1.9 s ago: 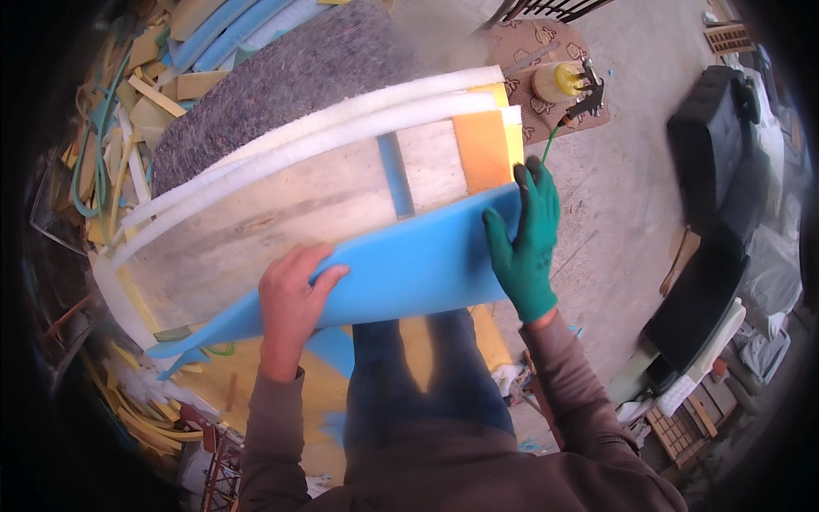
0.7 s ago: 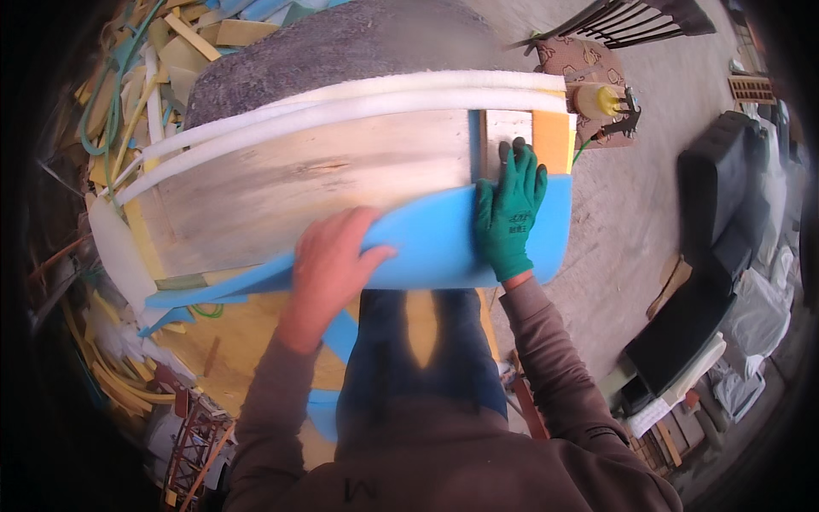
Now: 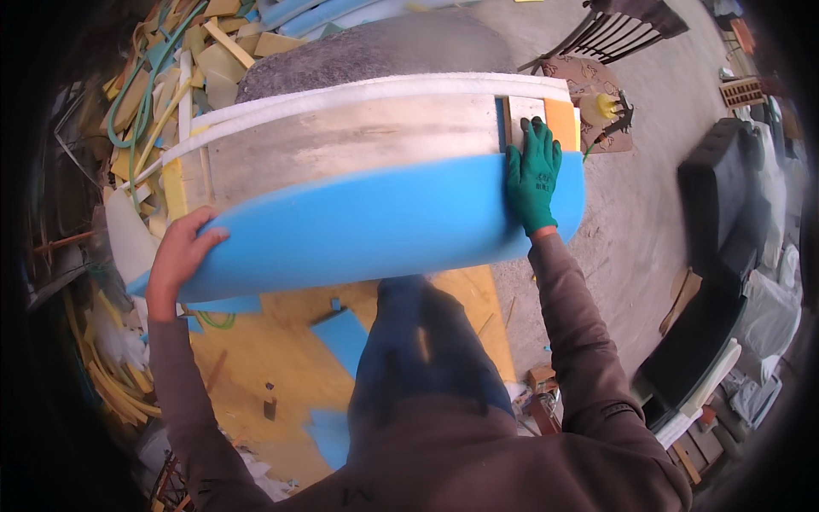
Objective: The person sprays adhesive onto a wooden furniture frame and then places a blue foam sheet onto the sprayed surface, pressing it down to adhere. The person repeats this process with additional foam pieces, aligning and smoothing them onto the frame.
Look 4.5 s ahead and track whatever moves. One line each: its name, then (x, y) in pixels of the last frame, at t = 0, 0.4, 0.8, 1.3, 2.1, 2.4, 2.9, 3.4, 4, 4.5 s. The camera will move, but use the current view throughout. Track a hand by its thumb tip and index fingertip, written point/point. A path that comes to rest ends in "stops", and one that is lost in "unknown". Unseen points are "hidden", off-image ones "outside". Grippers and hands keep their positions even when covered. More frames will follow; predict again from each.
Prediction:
large blue foam sheet: (377, 224) (341, 230) (276, 244) (258, 229) (218, 243) (217, 242) (215, 246) (239, 239) (246, 244) (239, 240)
left hand: (221, 236)/(220, 229) (241, 208)/(237, 201) (199, 203)/(194, 189) (222, 266)/(216, 260) (206, 259)/(206, 262) (203, 260)/(202, 263) (205, 268)/(205, 267) (214, 282)/(214, 279) (210, 295)/(212, 294) (215, 282)/(213, 278)
right hand: (512, 149)/(524, 121) (447, 161)/(459, 119) (280, 195)/(277, 175) (290, 188)/(286, 164) (213, 186)/(213, 174) (221, 188)/(217, 175) (217, 202)/(210, 191) (236, 231)/(223, 188) (243, 234)/(240, 192) (255, 218)/(249, 182)

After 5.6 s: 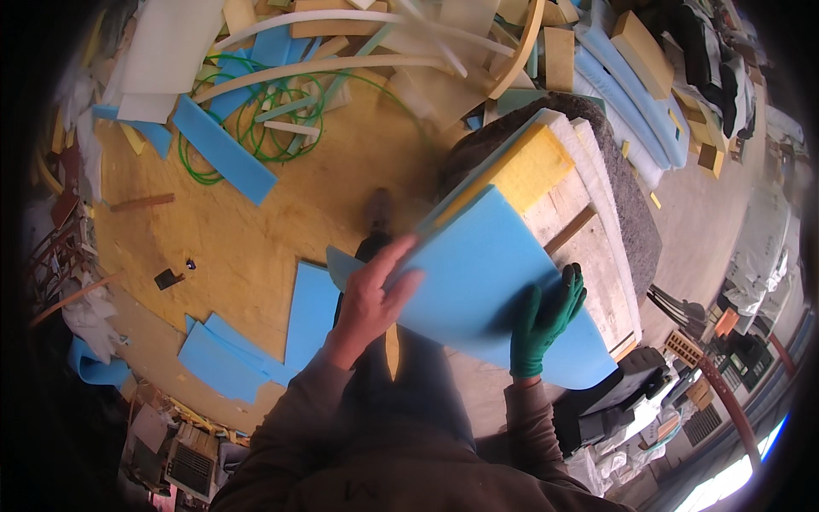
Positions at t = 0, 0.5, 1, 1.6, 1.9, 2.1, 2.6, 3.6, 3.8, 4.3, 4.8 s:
large blue foam sheet: (489, 288) (487, 287) (505, 292) (538, 324) (539, 329) (541, 328) (553, 345) (552, 345) (550, 345) (539, 335) (536, 332)
left hand: (418, 273)/(410, 236) (420, 268)/(411, 236) (411, 255)/(408, 229) (481, 251)/(510, 211) (506, 265)/(539, 238) (556, 305)/(576, 294) (564, 307)/(578, 302) (562, 313)/(589, 293) (541, 271)/(561, 241) (536, 300)/(558, 273) (504, 234)/(505, 192)
right hand: (536, 288)/(568, 266) (533, 285)/(566, 263) (521, 275)/(547, 250) (539, 286)/(576, 269) (590, 329)/(609, 324) (587, 328)/(596, 317) (584, 331)/(599, 323) (582, 328)/(607, 323) (600, 339)/(617, 344) (590, 334)/(613, 334) (583, 327)/(606, 322)

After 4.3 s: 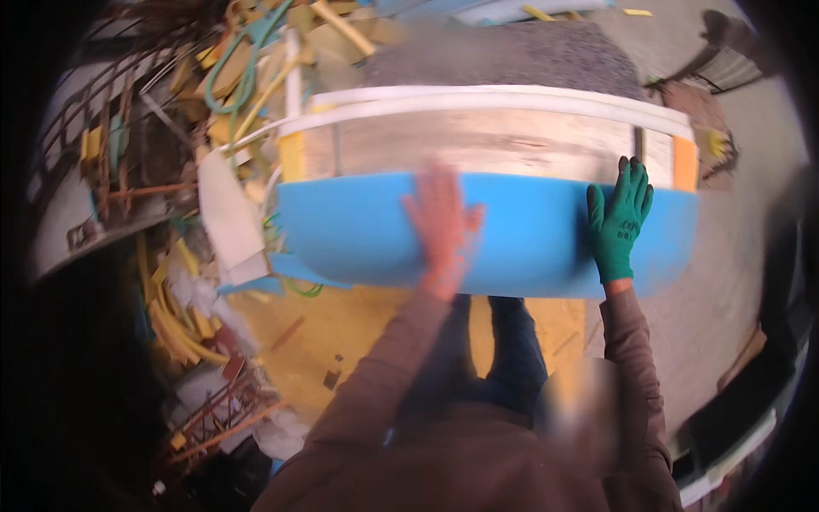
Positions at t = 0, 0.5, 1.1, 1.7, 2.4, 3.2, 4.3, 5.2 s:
large blue foam sheet: (493, 234) (479, 233) (485, 237) (509, 230) (512, 222) (526, 294) hidden (540, 59)
foam-padded wooden frame panel: (486, 143) (486, 143) (486, 143) (508, 144) (513, 165) (533, 241) (731, 229) (518, 172)
left hand: (469, 205)/(438, 168) (357, 187)/(321, 172) (372, 186)/(335, 168) (455, 122)/(450, 83) (495, 142)/(473, 102) (446, 356)/(463, 296) unknown
right hand: (593, 188)/(626, 160) (566, 187)/(595, 155) (525, 188)/(557, 151) (512, 301)/(524, 283) (482, 244)/(475, 235) (490, 323)/(479, 308) unknown

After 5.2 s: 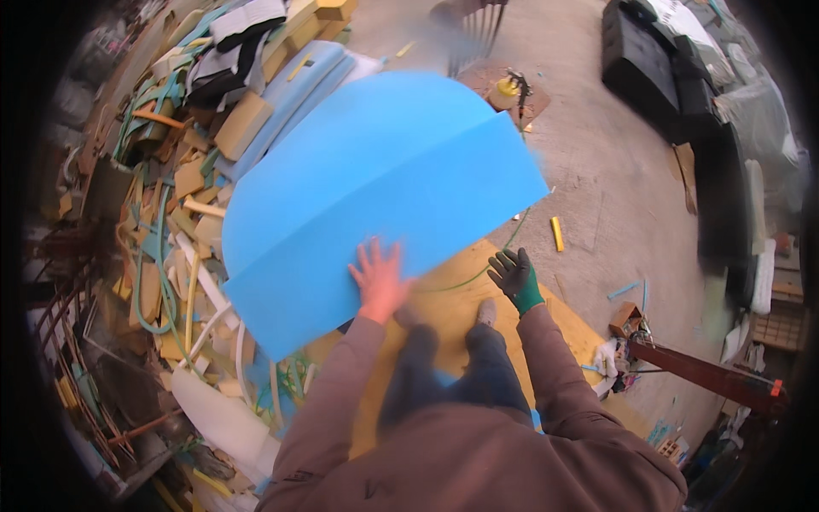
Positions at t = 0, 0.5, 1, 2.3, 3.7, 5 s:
large blue foam sheet: (358, 147) (348, 133) stops
foam-padded wooden frame panel: (397, 230) (406, 214) (379, 221) stops
adhesive spray gun with yellow canister: (509, 91) (509, 91) (514, 86) (592, 218) (629, 294) (363, 448)
left hand: (410, 280)/(394, 240) (455, 227)/(426, 172) (446, 247)/(409, 186) (441, 262)/(422, 230) (407, 445)/(405, 442) (371, 453)/(374, 453)
right hand: (521, 247)/(502, 249) (560, 184)/(561, 180) (506, 107)/(514, 88) (576, 208)/(576, 202) (605, 256)/(607, 255) (376, 401)/(380, 388)

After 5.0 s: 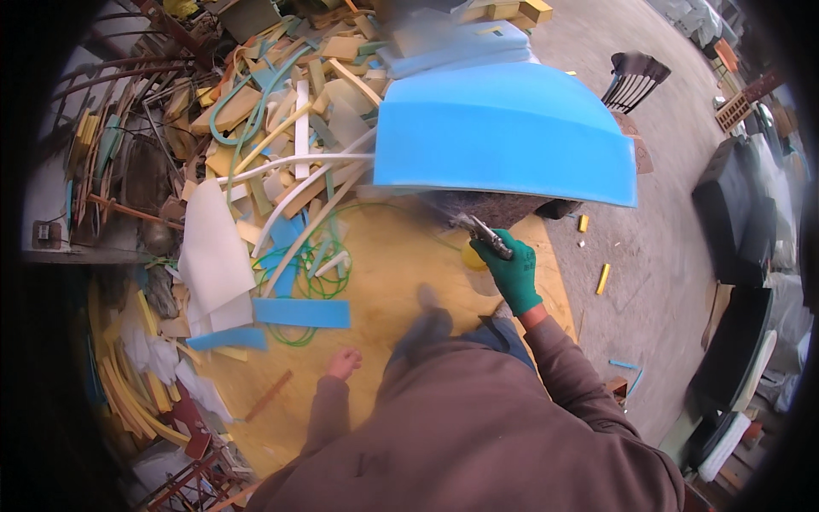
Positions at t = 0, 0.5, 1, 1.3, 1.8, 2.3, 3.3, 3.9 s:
adhesive spray gun with yellow canister: (481, 243) (457, 201) (461, 174) (511, 179) (596, 200) (652, 229) (562, 256) (667, 220)
left hand: (358, 351)/(359, 354) (348, 343)/(350, 343) (339, 332)/(341, 332) (341, 319)/(342, 319) (365, 311)/(364, 313) (380, 309)/(377, 309) (352, 308)/(352, 307) (383, 285)/(376, 287)
right hand: (475, 244)/(484, 236) (454, 196)/(465, 195) (457, 164)/(458, 142) (502, 165)/(515, 168) (597, 187)/(599, 192) (655, 218)/(653, 225) (558, 248)/(564, 247) (665, 222)/(667, 222)

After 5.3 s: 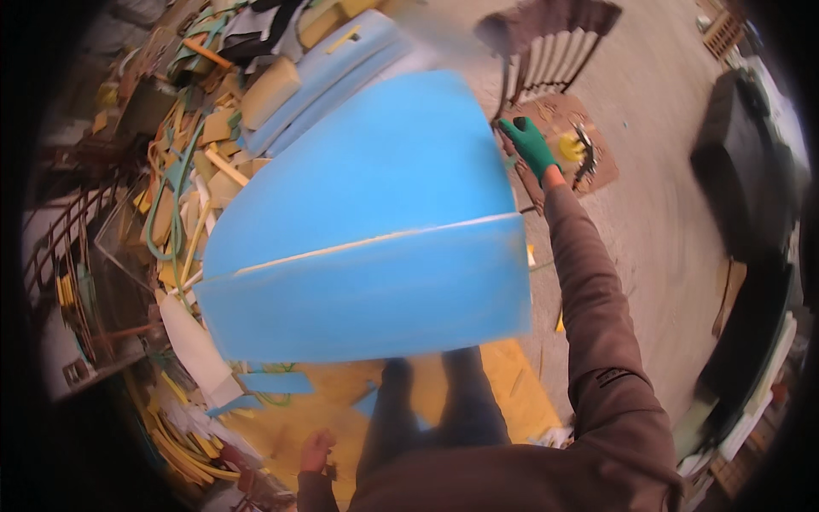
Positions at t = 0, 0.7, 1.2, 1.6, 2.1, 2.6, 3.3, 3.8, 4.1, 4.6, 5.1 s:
large blue foam sheet: (377, 166) (351, 158) (315, 138) (287, 233) (175, 390) (195, 356) (168, 355) (178, 373) (183, 381) (267, 361) (221, 379)
left hand: (327, 438)/(329, 434) (309, 409)/(310, 404) (185, 148)/(154, 67) (169, 296)/(162, 284) (335, 464)/(328, 462) (238, 467)/(258, 465) (199, 457)/(207, 392) (207, 437)/(212, 422) (220, 449)/(225, 433) (270, 374)/(273, 369) (211, 396)/(214, 367)
right hand: (501, 123)/(516, 119) (485, 66)/(475, 56) (533, 139)/(521, 126) (603, 158)/(587, 128) (225, 98)/(231, 70) (231, 206)/(239, 202) (232, 230)/(241, 228) (206, 230)/(219, 226) (206, 246)/(221, 243) (211, 246)/(226, 238) (219, 241)/(232, 230)

